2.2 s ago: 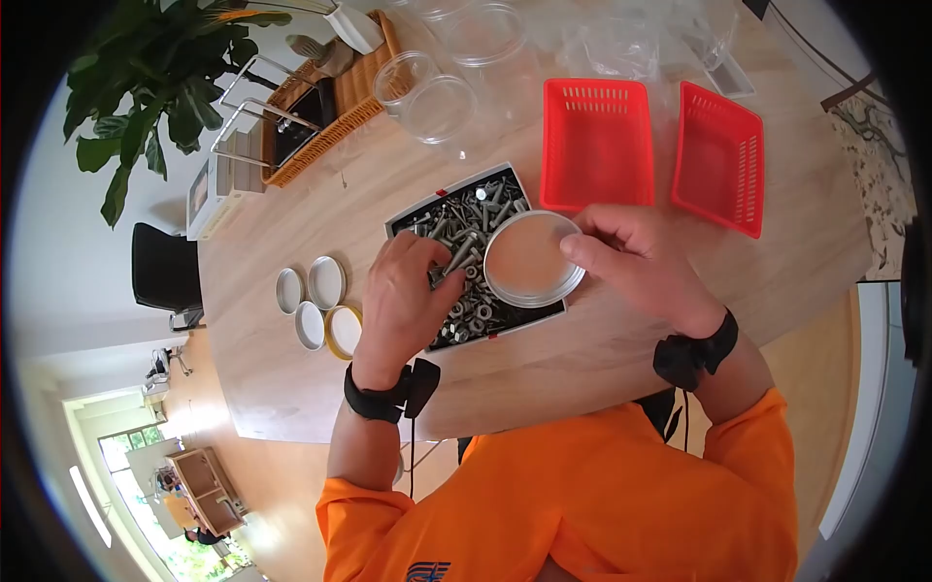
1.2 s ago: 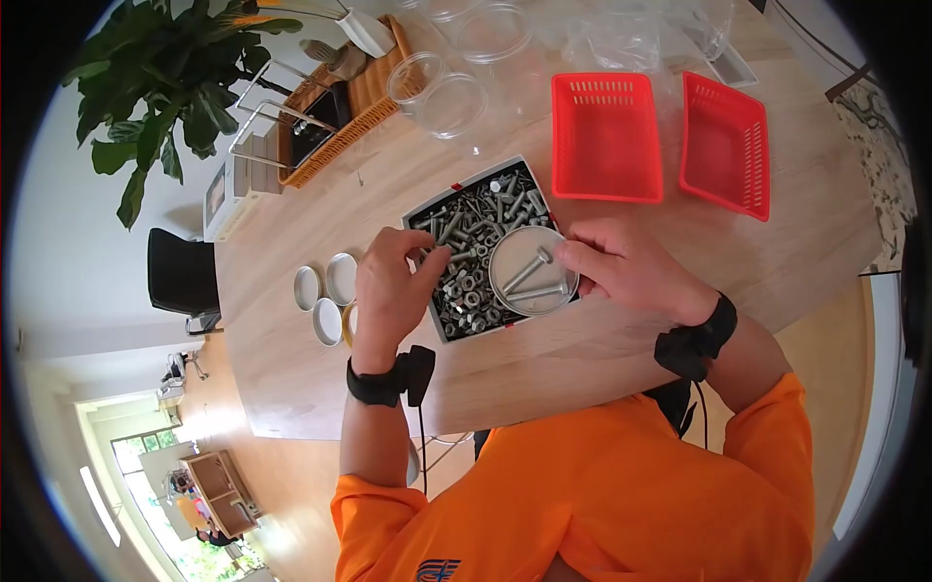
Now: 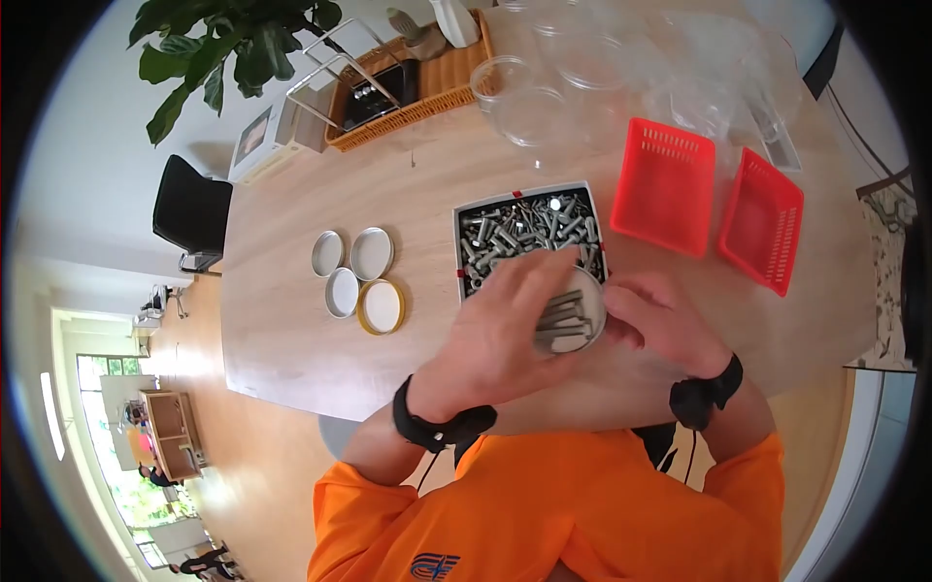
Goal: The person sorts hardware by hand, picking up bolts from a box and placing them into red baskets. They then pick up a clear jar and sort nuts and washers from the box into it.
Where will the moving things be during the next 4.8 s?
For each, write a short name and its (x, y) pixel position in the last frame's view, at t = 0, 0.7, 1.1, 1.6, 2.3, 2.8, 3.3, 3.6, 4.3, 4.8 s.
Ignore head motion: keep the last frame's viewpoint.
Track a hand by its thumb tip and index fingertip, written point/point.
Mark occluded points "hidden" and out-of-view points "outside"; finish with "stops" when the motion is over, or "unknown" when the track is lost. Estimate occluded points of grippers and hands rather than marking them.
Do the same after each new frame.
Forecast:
round silver metal lid: (565, 310) (438, 134) stops
gold-rimmed jar lid: (382, 306) (382, 306) (382, 306) (382, 306) (401, 312) (403, 309) (400, 309) stops
left hand: (569, 343)/(569, 243) (448, 145)/(429, 110) (383, 220)/(384, 202) (386, 341)/(382, 333) (383, 333)/(372, 317) (385, 332)/(374, 316) (395, 337)/(388, 326) (397, 324)/(386, 302) (381, 286)/(384, 279) (376, 284)/(379, 276)
right hand: (604, 291)/(601, 319) (604, 283)/(603, 302) (606, 280)/(601, 301) (603, 285)/(598, 301) (603, 280)/(598, 293) (602, 282)/(603, 296) (601, 283)/(602, 297) (609, 280)/(605, 288) (623, 280)/(615, 279) (620, 279)/(614, 280)

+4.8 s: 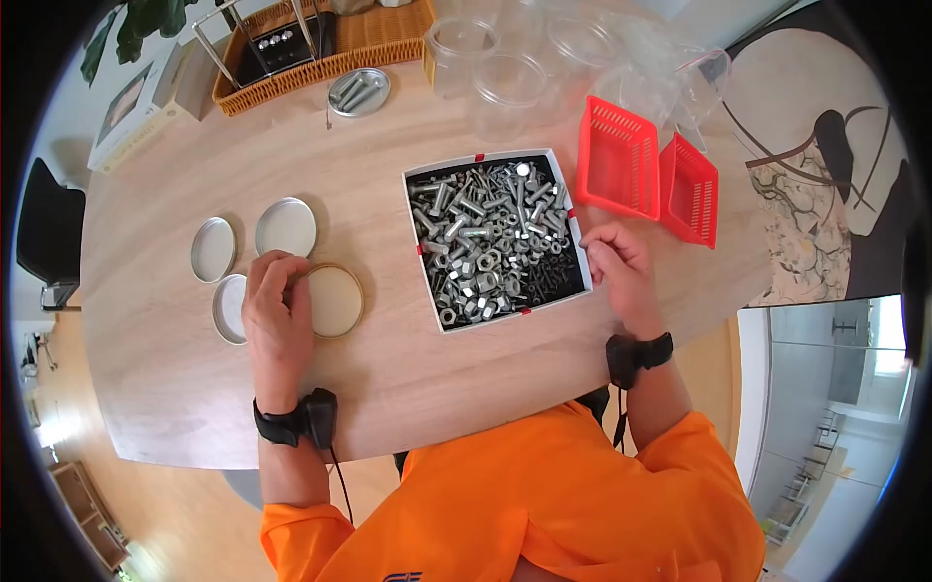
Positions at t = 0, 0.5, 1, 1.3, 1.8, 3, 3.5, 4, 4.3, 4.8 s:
red plastic basket: (619, 159) (619, 159) (619, 159) (622, 159) (539, 283) (367, 389) (380, 389) (380, 389) (384, 384) (421, 392)
gold-rimmed jar lid: (331, 301) (327, 307) (320, 310) (301, 309) stops
steel hex bolt: hidden hidden hidden hidden hidden hidden (432, 360) (414, 372) (422, 364) (458, 370)
steel hex bolt: hidden hidden hidden hidden hidden hidden hidden (433, 240) (419, 357) (447, 368)
left hand: (296, 279)/(300, 267) (298, 282)/(303, 271) (293, 283)/(300, 273) (274, 285)/(279, 272) (301, 300)/(292, 274) (317, 316)/(338, 347) (338, 329)/(372, 341) (334, 330)/(364, 348) (338, 325)/(366, 345) (378, 337)/(402, 346)
right hand: (589, 244)/(581, 245) (589, 244)/(581, 245) (593, 245)/(586, 236) (615, 221)/(618, 202) (597, 364)/(594, 343) (480, 249)/(479, 235) (464, 333)/(446, 325) (450, 246)/(447, 231) (461, 285)/(456, 272) (455, 237)/(460, 215)

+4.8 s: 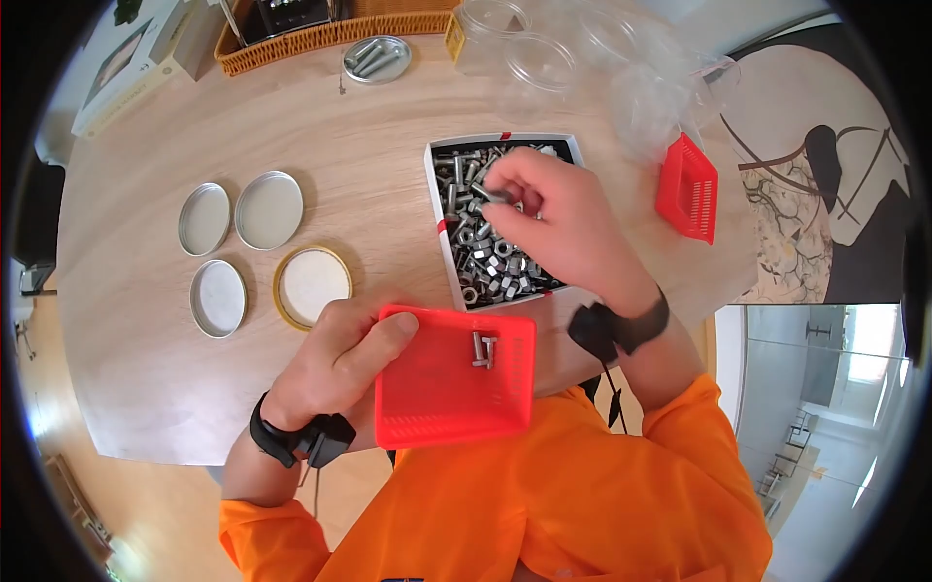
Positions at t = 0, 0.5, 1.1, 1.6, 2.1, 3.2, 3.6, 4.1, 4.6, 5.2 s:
red plastic basket: (454, 375) (461, 383) (451, 378) (443, 358) (445, 363) (457, 374) (456, 373) (458, 380) (450, 373) (437, 382)
steel hex bolt: (488, 194) (471, 351) (464, 349) (461, 336) (462, 338) (469, 341) (468, 341) (470, 343) (462, 339) (457, 341)
steel hex bolt: hidden hidden (459, 163) (481, 316) hidden hidden hidden hidden hidden hidden
steel hex bolt: hidden hidden hidden hidden (497, 302) (467, 354) (467, 353) (469, 354) (462, 350) hidden
steel hex bolt: hidden hidden hidden hidden hidden hidden hidden hidden (500, 217) (442, 379)
left hand: (405, 316)/(425, 326) (419, 335)/(440, 331) (418, 331)/(447, 331) (418, 325)/(447, 321) (416, 325)/(447, 323) (420, 330)/(445, 331) (419, 329)/(448, 327) (421, 332)/(444, 334) (416, 336)/(442, 330) (382, 342)/(413, 327)
right hand: (489, 212)/(494, 190) (461, 198)/(462, 182) (465, 172)/(472, 158) (504, 255)/(504, 244) (526, 295)/(521, 285) (495, 237)/(494, 225) (516, 200)/(517, 194) (509, 198)/(512, 185) (516, 243)/(511, 223) (502, 208)/(504, 193)

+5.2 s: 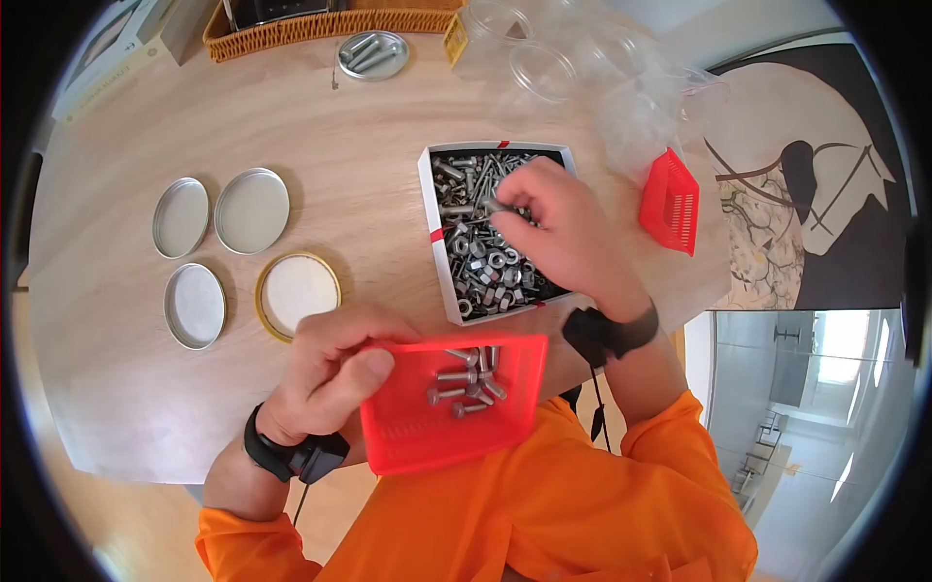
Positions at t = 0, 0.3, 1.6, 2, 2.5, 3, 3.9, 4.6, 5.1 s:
red plastic basket: (453, 402) (444, 377) (401, 324) (406, 306) (391, 278) (400, 278) stops
steel hex bolt: (462, 355) (448, 326) hidden hidden hidden hidden hidden hidden hidden
steel hex bolt: (494, 387) (497, 361) hidden hidden hidden hidden hidden hidden hidden
steel hex bolt: (469, 409) (478, 384) hidden hidden hidden hidden hidden hidden hidden
steel hex bolt: (502, 208) (465, 347) hidden hidden hidden hidden hidden hidden hidden
steel hex bolt: hidden hidden hidden hidden (390, 299) (367, 331) stops
steel hex bolt: hidden hidden hidden hidden hidden (441, 243) (423, 269) stops
left hand: (385, 358)/(412, 341) (356, 332)/(390, 322) (339, 270)/(323, 199) (344, 245)/(360, 203) (314, 222)/(331, 195) (316, 223)/(335, 197) (313, 221)/(332, 197) stops
right hand: (501, 218)/(504, 202) (517, 316)/(514, 277) (403, 192)/(380, 182) (482, 210)/(481, 201) (482, 187)/(490, 172) (497, 207)/(494, 195) (476, 229)/(464, 217) (596, 188)/(589, 173) (543, 197)/(530, 188)

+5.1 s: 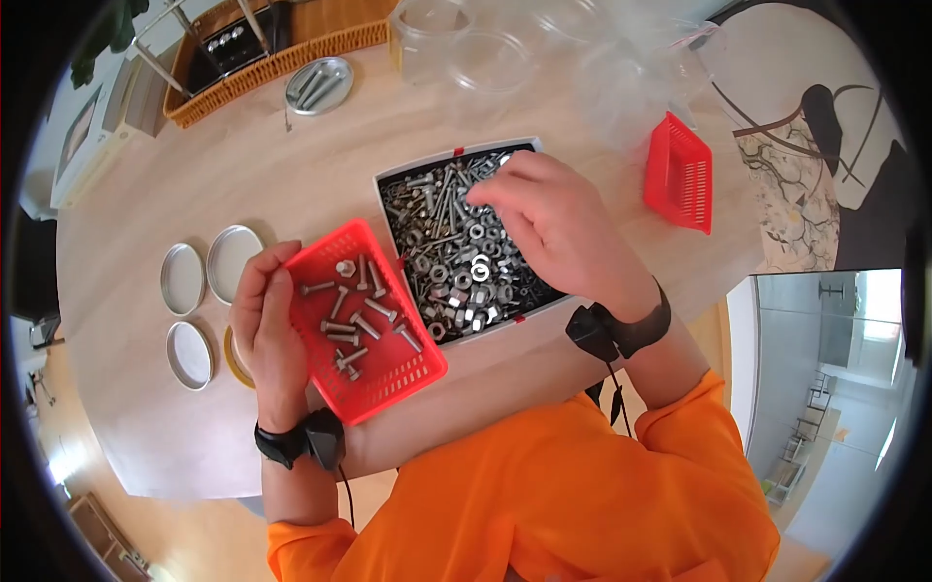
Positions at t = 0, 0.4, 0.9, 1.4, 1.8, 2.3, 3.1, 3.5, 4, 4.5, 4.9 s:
red plastic basket: (361, 320) (362, 321) (354, 327) (352, 320) (348, 318) (277, 311) (219, 120) stops
red plastic basket: (679, 173) (679, 173) (679, 173) (679, 173) (679, 173) (679, 173) (679, 173) (679, 173) (687, 177) (460, 442) (417, 482)
left hand: (276, 272)/(292, 248) (280, 271)/(295, 247) (233, 332)/(223, 309) (317, 358)/(328, 365) (313, 351)/(330, 355) (246, 374)/(257, 345) (230, 149)/(242, 147) (332, 269)/(347, 271) (336, 329)/(351, 320) (363, 435)/(357, 406) (343, 466)/(339, 467)
right hand: (501, 207)/(482, 201) (563, 212)/(543, 202) (595, 183)/(580, 173) (585, 192)/(575, 186) (582, 196)/(571, 189) (581, 195)/(571, 188) (585, 198)/(575, 193) (576, 203)/(568, 198) (692, 233)/(700, 215) (574, 427)/(562, 438) (494, 449)/(481, 456)

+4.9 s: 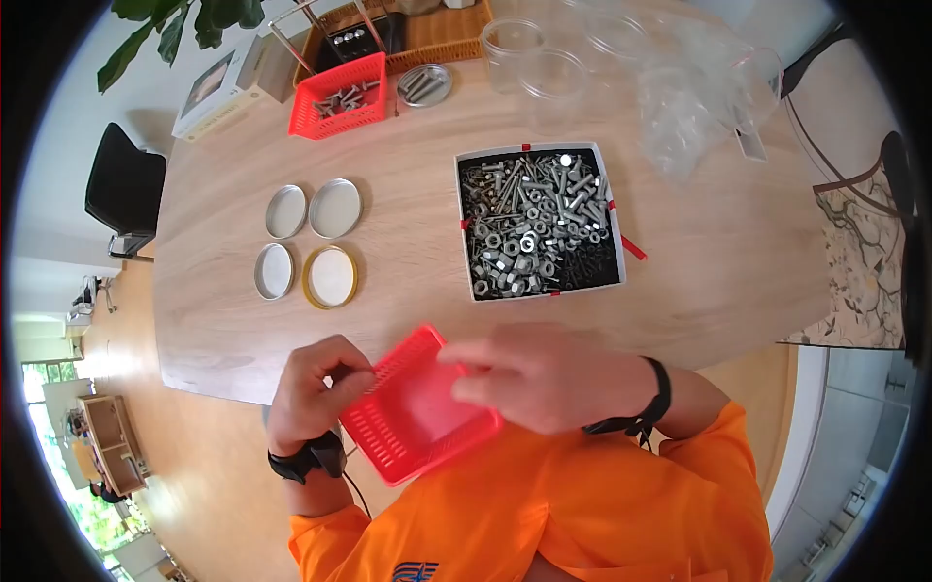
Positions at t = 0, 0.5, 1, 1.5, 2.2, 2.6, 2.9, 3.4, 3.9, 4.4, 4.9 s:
red plastic basket: (419, 406) (415, 250) (416, 249) (424, 253) stops
steel hex bolt: hidden hidden hidden hidden (427, 238) (440, 216) (434, 212) stops
steel hex bolt: hidden hidden hidden hidden hidden hidden (521, 199) (429, 284) stops
steel hex bolt: hidden hidden hidden hidden hidden hidden hidden (571, 179) (573, 169) (440, 249) (403, 214)
left hand: (365, 373)/(362, 373) (354, 260)/(351, 253) (367, 207)/(366, 187) (365, 214)/(363, 194) (368, 211)/(369, 187) stops
right hand: (493, 389)/(478, 388) (675, 276)/(671, 262) (661, 260)/(659, 248) (561, 159)/(578, 161) (455, 245)/(451, 228) (536, 175)/(539, 170) (528, 197)/(528, 187) (585, 173)/(578, 156) (581, 182)/(578, 169) (565, 171)/(566, 164) (559, 164)/(565, 160)

